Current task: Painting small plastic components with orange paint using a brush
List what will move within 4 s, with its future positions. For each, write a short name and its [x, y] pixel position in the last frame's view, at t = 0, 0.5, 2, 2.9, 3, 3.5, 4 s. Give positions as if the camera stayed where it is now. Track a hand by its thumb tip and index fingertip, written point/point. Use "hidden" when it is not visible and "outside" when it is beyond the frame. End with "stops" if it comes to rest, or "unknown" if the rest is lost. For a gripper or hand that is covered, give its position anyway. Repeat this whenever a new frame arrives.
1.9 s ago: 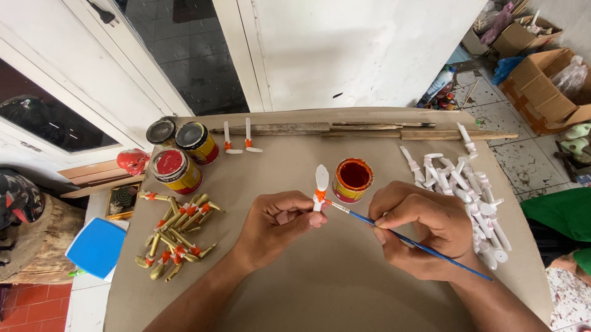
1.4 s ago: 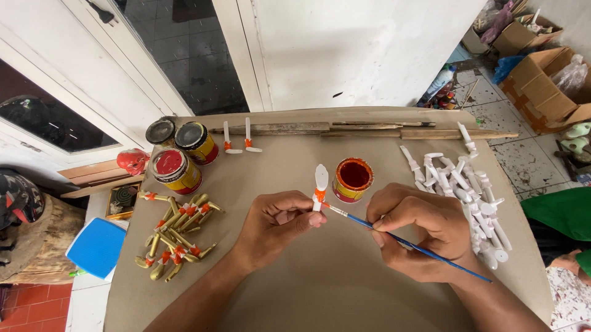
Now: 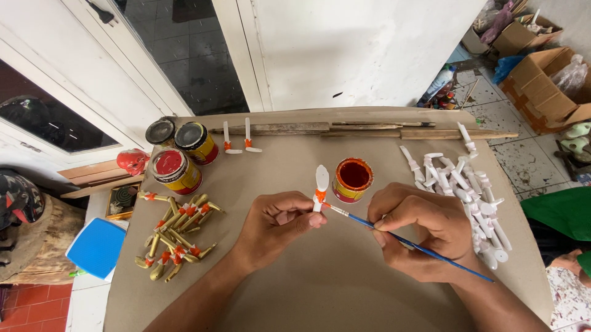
left hand: [320, 219]/[323, 218] [320, 218]/[322, 218] [321, 221]/[318, 219] [326, 226]/[309, 221] stops

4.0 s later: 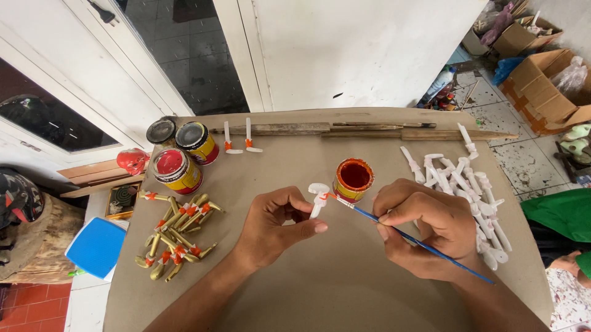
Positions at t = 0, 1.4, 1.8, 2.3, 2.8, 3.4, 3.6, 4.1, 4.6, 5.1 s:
left hand: [326, 225]/[307, 221] [325, 227]/[312, 223] [325, 228]/[310, 224] [323, 228]/[314, 224] [323, 229]/[318, 222] [319, 222]/[331, 215] stops

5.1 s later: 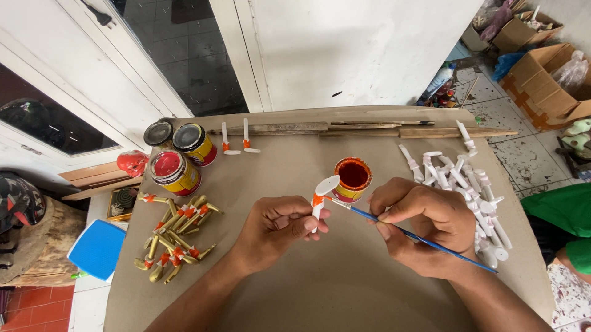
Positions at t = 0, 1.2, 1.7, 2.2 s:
small white plastic puppet leg: [319, 197] [318, 201] [318, 206] [309, 212]
left hand: [316, 223]/[328, 215] [314, 222]/[331, 217] [314, 222]/[333, 219] [304, 225]/[323, 235]

